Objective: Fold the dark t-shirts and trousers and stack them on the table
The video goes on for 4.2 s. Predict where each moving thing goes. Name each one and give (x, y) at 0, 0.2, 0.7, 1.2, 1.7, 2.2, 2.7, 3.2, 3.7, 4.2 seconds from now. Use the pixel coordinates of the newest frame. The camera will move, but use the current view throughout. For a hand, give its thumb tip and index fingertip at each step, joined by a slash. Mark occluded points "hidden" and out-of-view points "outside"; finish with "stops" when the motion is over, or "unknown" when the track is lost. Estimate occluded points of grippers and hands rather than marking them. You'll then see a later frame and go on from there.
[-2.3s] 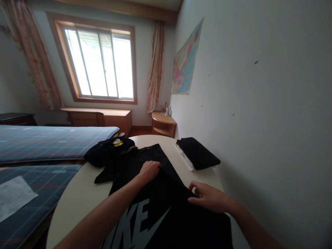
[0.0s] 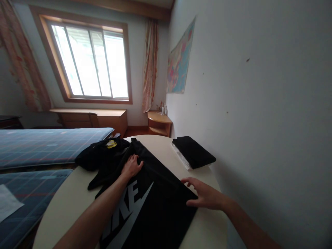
black Nike t-shirt: (147, 199) (147, 198) (151, 199) (156, 202) (155, 201) (150, 199) (147, 199) (151, 199) (152, 196) (151, 194)
left hand: (142, 161)/(139, 158) (142, 162)/(139, 158) (153, 170)/(150, 163) (164, 178)/(165, 170) (154, 173)/(154, 163) (128, 163)/(125, 158) (113, 161)/(111, 155) (130, 172)/(131, 157) (121, 177)/(131, 177) (123, 178)/(131, 181)
right hand: (191, 204)/(182, 183) (183, 204)/(175, 184) (170, 204)/(165, 189) (169, 191)/(168, 181) (163, 187)/(167, 174) (159, 178)/(165, 166) (160, 170)/(164, 164) (158, 171)/(162, 164) (147, 159)/(148, 159) (138, 152)/(135, 151)

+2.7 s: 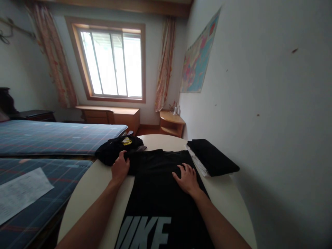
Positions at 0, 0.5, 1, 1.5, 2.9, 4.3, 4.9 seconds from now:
black Nike t-shirt: (160, 202) (164, 203) (165, 200) (164, 197) (165, 196) stops
left hand: (128, 158)/(126, 152) (144, 172)/(145, 156) (136, 176)/(144, 176) (137, 177)/(145, 180) (139, 173)/(136, 173) (141, 172)/(139, 174) (147, 172)/(145, 169)
right hand: (173, 173)/(178, 166) (172, 174)/(176, 166) (160, 160)/(162, 159) (152, 152)/(149, 150) (157, 154)/(161, 151) (143, 162)/(146, 157) (146, 163)/(148, 156)

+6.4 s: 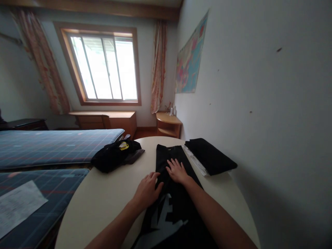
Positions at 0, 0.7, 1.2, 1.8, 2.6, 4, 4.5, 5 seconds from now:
black Nike t-shirt: (175, 203) (170, 196) (171, 199) (170, 200) (170, 201) (170, 193) (166, 193) (170, 196)
left hand: (161, 183)/(160, 175) (150, 188)/(150, 179) (162, 181)/(159, 184) (162, 192)/(165, 183) (159, 191)/(162, 184) (153, 185)/(155, 173) (147, 183)/(155, 177) (165, 217)/(171, 194)
right hand: (167, 167)/(168, 161) (163, 163)/(163, 160) (161, 198)/(162, 181) (171, 182)/(165, 174) (171, 185)/(170, 174) (175, 205)/(166, 203) (164, 224)/(161, 219) (174, 196)/(173, 181)

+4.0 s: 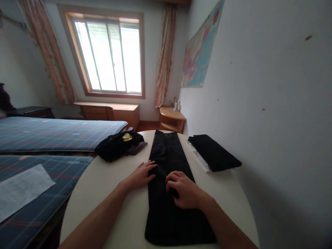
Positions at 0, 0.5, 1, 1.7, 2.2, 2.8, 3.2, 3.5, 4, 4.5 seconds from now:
black Nike t-shirt: (171, 185) (167, 185) (172, 188) (176, 192) (176, 191) (177, 193) (177, 193) (176, 192) (168, 187) (167, 175)
left hand: (154, 176)/(157, 166) (149, 175)/(157, 169) (166, 207)/(172, 186) (169, 199)/(175, 179) (171, 202)/(175, 178) (171, 204)/(177, 187) (171, 208)/(179, 184) (171, 208)/(178, 182) (162, 179)/(164, 169) (162, 173)/(161, 164)
right hand: (176, 197)/(168, 194) (165, 213)/(162, 208) (175, 189)/(174, 175) (174, 174)/(168, 167) (173, 174)/(170, 165) (176, 173)/(174, 169) (173, 171)/(170, 165) (174, 173)/(172, 165) (175, 181)/(173, 171) (171, 180)/(172, 169)

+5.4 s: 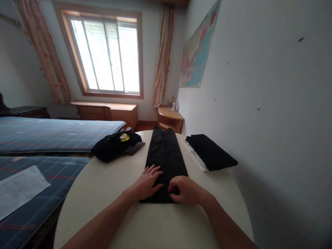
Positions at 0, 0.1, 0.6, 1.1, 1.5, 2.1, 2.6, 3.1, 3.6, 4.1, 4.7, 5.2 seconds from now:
black Nike t-shirt: (165, 166) (165, 166) (165, 166) (165, 164) (166, 161) (168, 164) (168, 161) (170, 169) (171, 167) (171, 169) (167, 189) (167, 199)
left hand: (161, 186)/(163, 173) (161, 186)/(163, 173) (160, 196)/(161, 189) (158, 200)/(164, 193) (159, 182)/(161, 184) (156, 190)/(167, 179) (150, 181)/(152, 178) (153, 161)/(153, 157) (156, 170)/(149, 153) (154, 166)/(154, 151) (153, 174)/(150, 161) (151, 187)/(150, 180)
right hand: (173, 197)/(170, 195) (173, 197)/(171, 197) (168, 207)/(167, 197) (169, 193)/(168, 192) (179, 199)/(170, 179) (184, 180)/(182, 181) (186, 172)/(183, 171) (186, 167)/(184, 167) (186, 163)/(183, 161) (188, 160)/(186, 157) (186, 180)/(182, 168) (185, 196)/(185, 190)

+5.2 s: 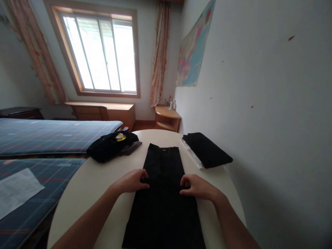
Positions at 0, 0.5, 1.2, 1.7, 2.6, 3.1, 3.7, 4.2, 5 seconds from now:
black Nike t-shirt: (163, 197) (163, 192) (163, 203) (164, 204) (165, 189) (164, 199) (163, 204) (162, 204) (162, 196)
left hand: (148, 186)/(147, 179) (147, 165)/(147, 162) (146, 191)/(151, 184) (147, 182)/(157, 176) (155, 143)/(157, 139) (151, 160)/(153, 152) (155, 171)/(157, 161) (149, 167)/(150, 161) (156, 173)/(156, 162)
right hand: (182, 193)/(181, 188) (181, 167)/(179, 165) (178, 189)/(176, 187) (179, 183)/(175, 177) (176, 146)/(175, 143) (172, 160)/(171, 155) (168, 172)/(168, 163) (171, 170)/(171, 164) (164, 174)/(165, 163)

